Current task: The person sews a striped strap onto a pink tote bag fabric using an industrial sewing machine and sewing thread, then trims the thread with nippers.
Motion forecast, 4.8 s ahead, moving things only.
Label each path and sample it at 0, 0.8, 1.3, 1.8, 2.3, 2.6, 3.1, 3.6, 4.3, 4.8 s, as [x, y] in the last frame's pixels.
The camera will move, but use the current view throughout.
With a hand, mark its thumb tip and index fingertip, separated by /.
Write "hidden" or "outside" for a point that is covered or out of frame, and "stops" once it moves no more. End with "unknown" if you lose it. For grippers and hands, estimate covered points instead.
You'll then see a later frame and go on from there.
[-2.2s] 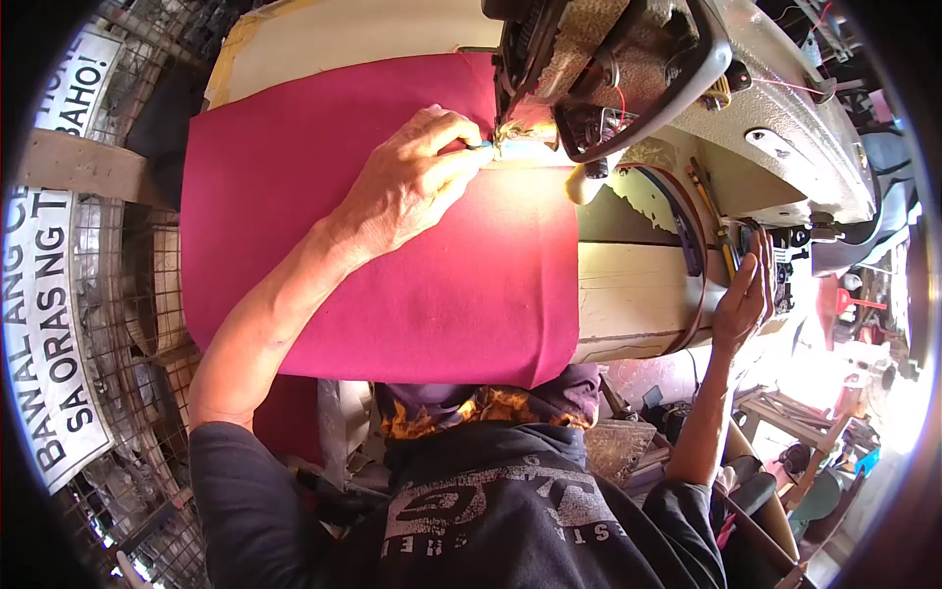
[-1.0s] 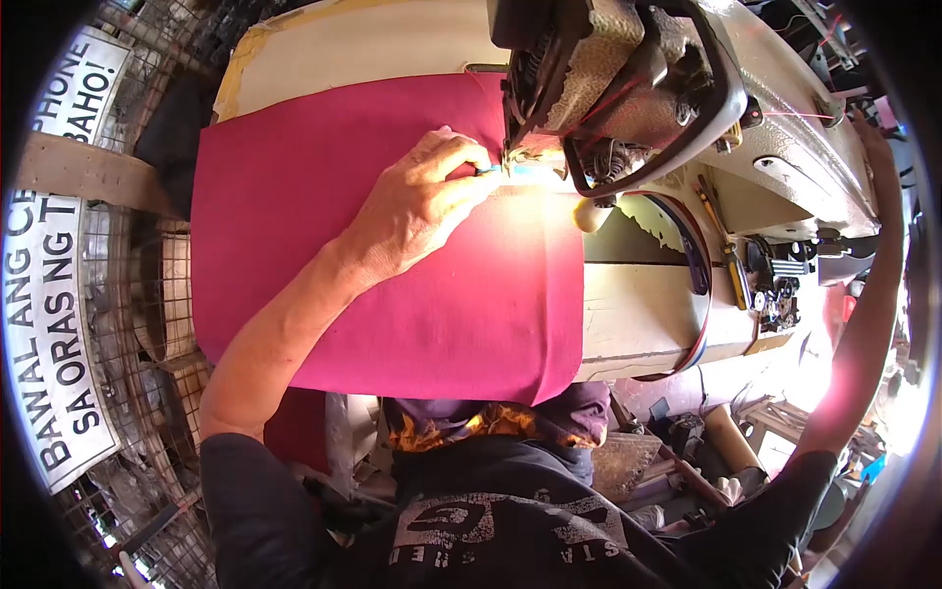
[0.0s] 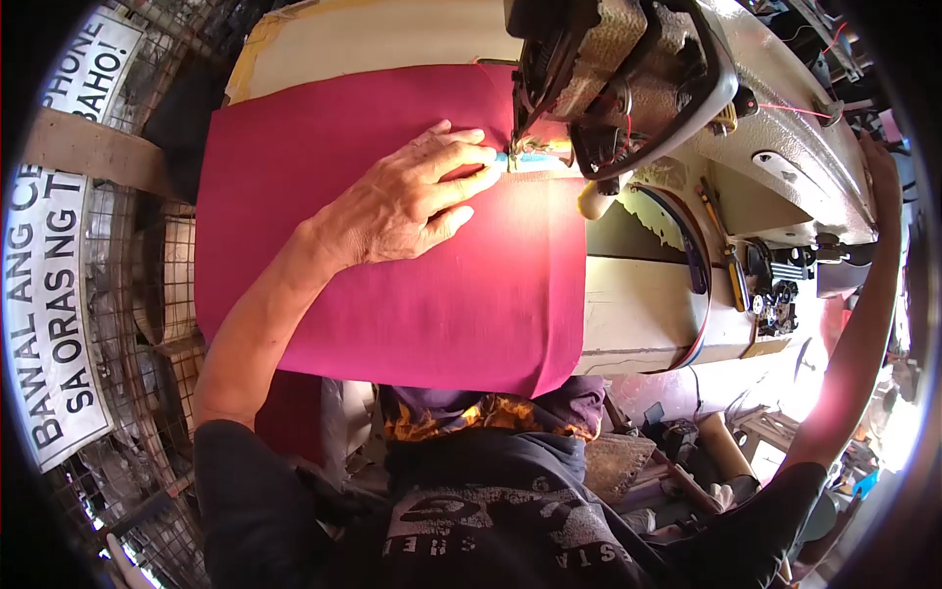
pink tote bag fabric: [393, 236] [396, 226] [392, 222] [387, 224] [379, 233] [383, 240] [391, 260] [474, 260] [566, 289] [547, 269]
red, white and blue striped strap: [698, 258] [698, 258] [693, 250] [695, 264] [709, 292] [664, 319] [678, 224] [670, 294] [720, 270] [688, 268]
black sewing machine handwheel: [874, 188] [876, 189] [875, 231] stops
left hand: [462, 204]/[497, 168] [470, 202]/[495, 155] [471, 202]/[502, 152] [464, 198]/[498, 150] [466, 207]/[502, 157] [468, 210]/[500, 158] [487, 218]/[503, 154] [527, 229]/[497, 159] [545, 247]/[503, 188] [539, 246]/[501, 179]
right hand: [865, 131]/[859, 133] [864, 134]/[856, 134] [847, 278]/[857, 263] [862, 237]/[878, 229] [648, 380]/[674, 355] [629, 420]/[630, 405] [668, 252]/[699, 220] [616, 379]/[651, 368] [717, 342]/[761, 297] [687, 324]/[738, 287]

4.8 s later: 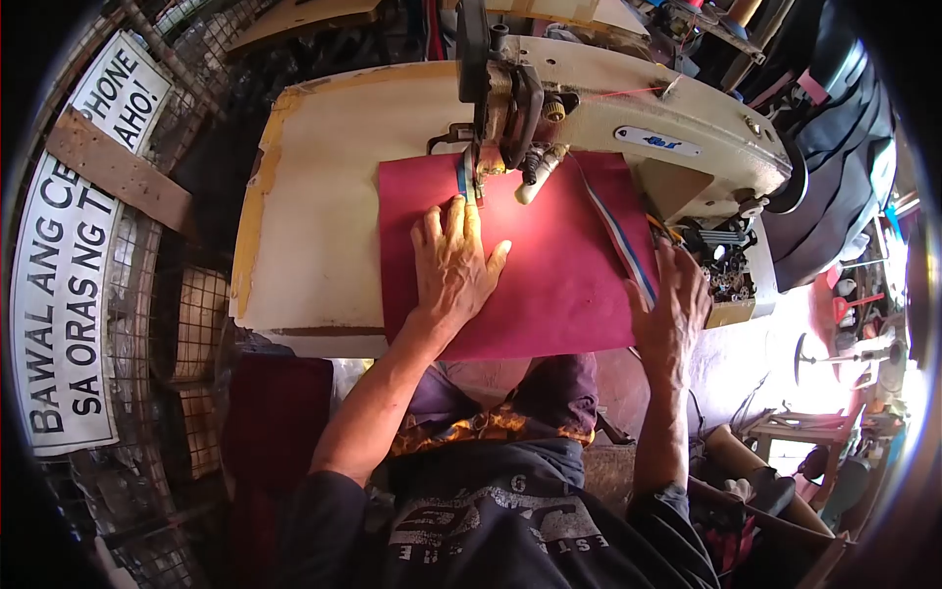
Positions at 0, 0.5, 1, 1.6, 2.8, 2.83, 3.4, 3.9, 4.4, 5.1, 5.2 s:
pink tote bag fabric: [508, 258] [513, 258] [511, 258] [504, 254] [502, 250] [502, 249] [500, 245] [516, 258] [531, 277] [500, 247] [499, 250]
red, white and blue striped strap: [618, 243] [618, 245] [612, 240] [606, 234] [604, 232] [605, 231] [603, 226] [620, 241] [623, 257] [465, 168] [464, 170]
left hand: [502, 245]/[469, 199] [467, 230]/[465, 195] [466, 224]/[473, 206] [460, 237]/[453, 161] [465, 220]/[475, 192] [464, 219]/[474, 190] [463, 215]/[467, 176] [466, 218]/[469, 173] [460, 166]/[459, 136] [463, 132]/[478, 120] [468, 147]/[474, 136]
right hand: [630, 287]/[659, 242] [502, 235]/[487, 206] [502, 237]/[487, 208] [503, 235]/[488, 204] [797, 119]/[794, 101] [793, 114]/[792, 101] [772, 230]/[778, 223] [648, 373]/[643, 369] [666, 374]/[671, 345] [613, 286]/[656, 276] [602, 263]/[650, 253]

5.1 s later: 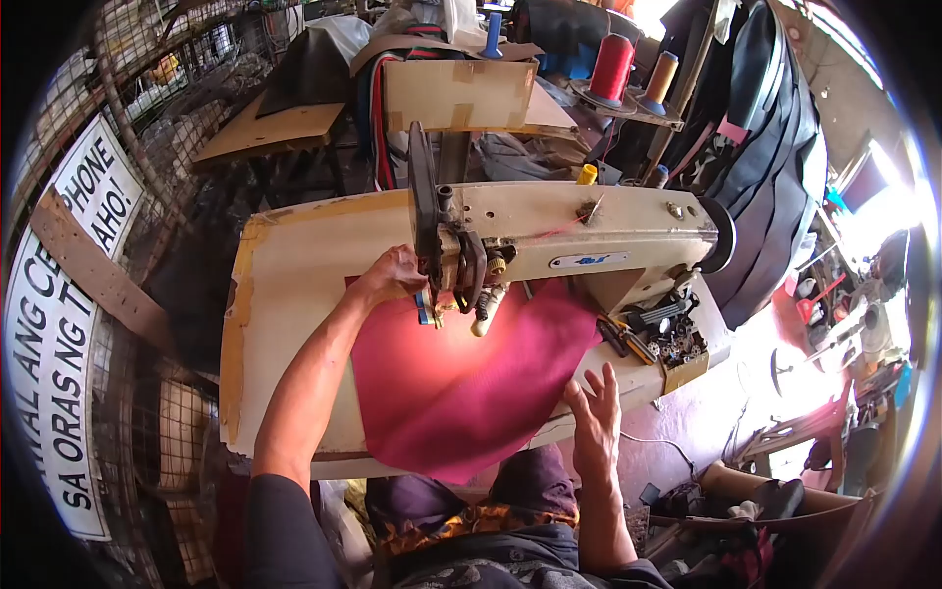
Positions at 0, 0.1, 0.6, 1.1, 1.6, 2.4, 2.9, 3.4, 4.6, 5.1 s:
pink tote bag fabric: [464, 368] [463, 370] [467, 338] [465, 335] [459, 342] [461, 333] [459, 327] [451, 331] [377, 328] [390, 327]
red, white and blue striped strap: [424, 299] [423, 300] [380, 276] [364, 290] [367, 302] [364, 292] [361, 289] [361, 291] [408, 400] [412, 402]
black sewing machine handwheel: [720, 234] [720, 234] [720, 234] [720, 234] [720, 234] [720, 234] [726, 212] [725, 212] [690, 235] [690, 235]
left hand: [419, 265]/[430, 251] [424, 277]/[428, 266] [400, 321]/[382, 292] [421, 346]/[430, 323] [431, 364]/[434, 333] [438, 367]/[434, 319] [437, 364]/[429, 312] [436, 358]/[428, 311] [422, 359]/[429, 334] [424, 362]/[436, 334]
right hand: [567, 386]/[606, 365] [553, 370]/[597, 347] [536, 277]/[537, 265] [462, 357]/[455, 342] [457, 354]/[448, 335] [714, 200]/[711, 178] [715, 195]/[705, 181] [734, 215]/[731, 200] [462, 329]/[464, 319] [470, 326]/[469, 315]

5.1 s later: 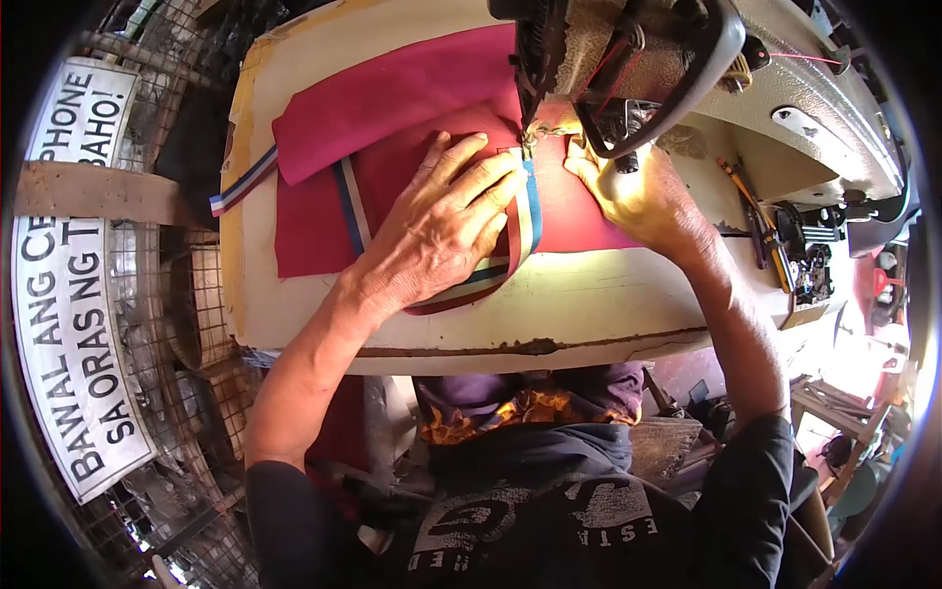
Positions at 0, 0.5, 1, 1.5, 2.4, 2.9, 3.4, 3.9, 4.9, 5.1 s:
pink tote bag fabric: [442, 159] [439, 139] [424, 132] [420, 132] [417, 157] [428, 268] [430, 271] [419, 252] [407, 245] [406, 243]
red, white and blue striped strap: [471, 286] [464, 266] [464, 261] [473, 266] [478, 271] [614, 338] [631, 333] [644, 325] [656, 292] [653, 292]
left hand: [497, 218]/[521, 176] [497, 191]/[515, 147] [482, 185]/[504, 133] [489, 179]/[507, 137] [476, 197]/[484, 143] [540, 279]/[511, 229] [513, 221]/[516, 164] [512, 215]/[522, 157] [511, 197]/[514, 138] [504, 195]/[515, 136]
right hand: [578, 167]/[578, 149] [757, 214]/[762, 185] unknown

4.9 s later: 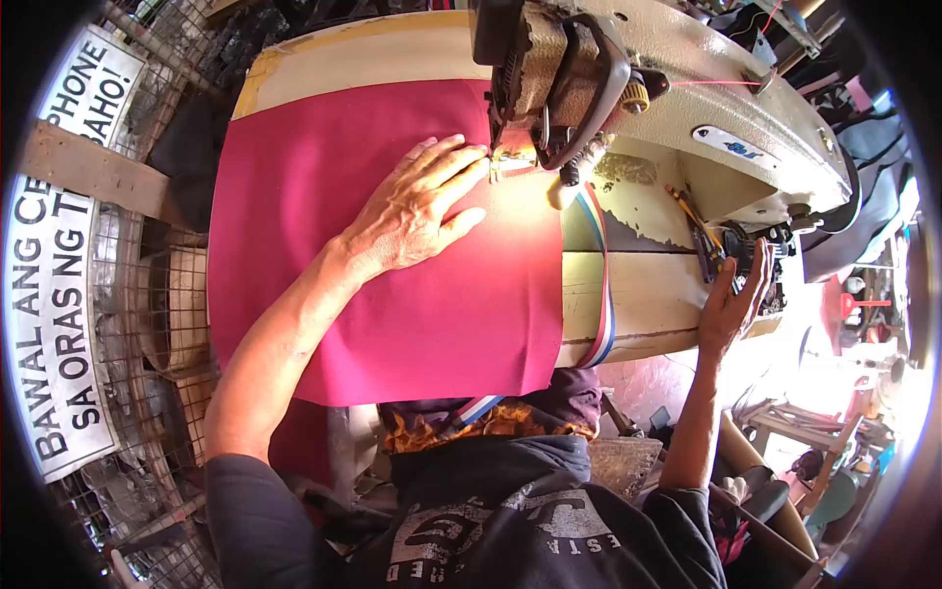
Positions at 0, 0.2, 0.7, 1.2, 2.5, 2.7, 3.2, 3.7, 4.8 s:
pink tote bag fabric: [386, 247] [385, 246] [388, 249] [386, 245] [395, 180] [391, 176] [390, 184] [392, 180] [396, 194]
red, white and blue striped strap: [606, 302] [604, 302] [605, 308] [601, 304] [571, 296] [571, 296] [571, 296] [571, 296] [561, 283]
black sewing machine handwheel: [848, 199] [848, 199] [848, 199] [848, 199] [848, 161] [850, 168] [849, 177] [854, 184] [847, 211]
left hand: [478, 212]/[484, 162] [473, 210]/[485, 160] [474, 213]/[487, 163] [474, 208]/[482, 158] [477, 121]/[487, 96] [476, 119]/[486, 92] [478, 123]/[489, 93] [479, 126]/[482, 96] [526, 373]/[523, 333]
right hand: [734, 261]/[760, 241] [734, 265]/[757, 243] [733, 267]/[740, 250] [856, 186]/[863, 167] [818, 113]/[812, 111] [826, 131]/[816, 132] [848, 181]/[850, 152] [853, 187]/[855, 165] [558, 356]/[556, 331]

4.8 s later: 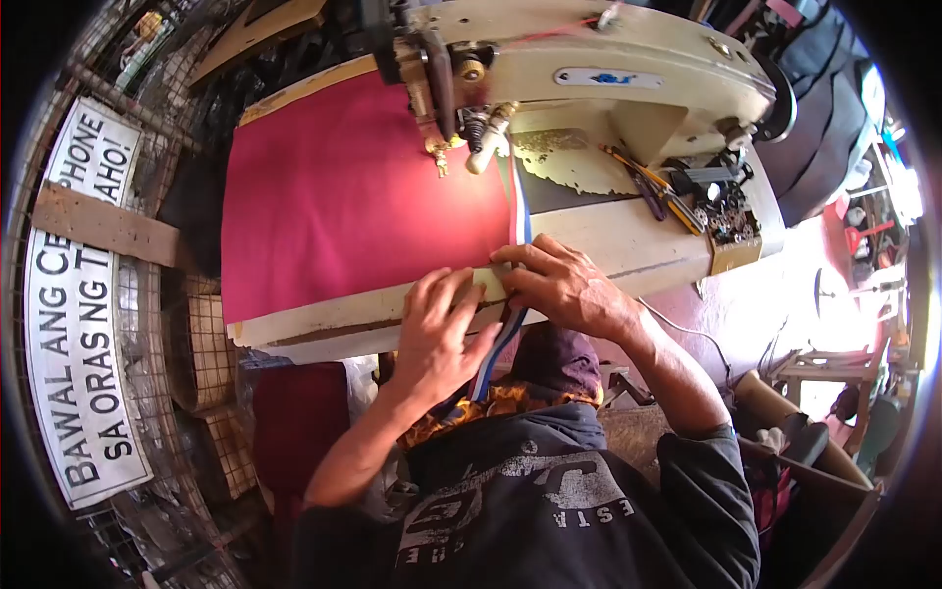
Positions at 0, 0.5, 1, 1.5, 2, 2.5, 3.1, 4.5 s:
red, white and blue striped strap: [521, 250] [540, 208] [522, 207] [603, 207] [591, 209] [590, 213] [608, 214] [588, 187]
left hand: [491, 322]/[478, 285] [445, 295]/[442, 276] [432, 228]/[442, 215] [477, 249]/[483, 238] [465, 263]/[468, 239] [452, 262]/[455, 237] [457, 247]/[456, 244] [450, 196]/[443, 203]
right hand: [518, 303]/[508, 280] [590, 198]/[600, 187] [548, 235]/[550, 203] [501, 259]/[491, 236] [501, 261]/[501, 234] [488, 308]/[479, 264] [499, 256]/[488, 228] [477, 233]/[456, 202]

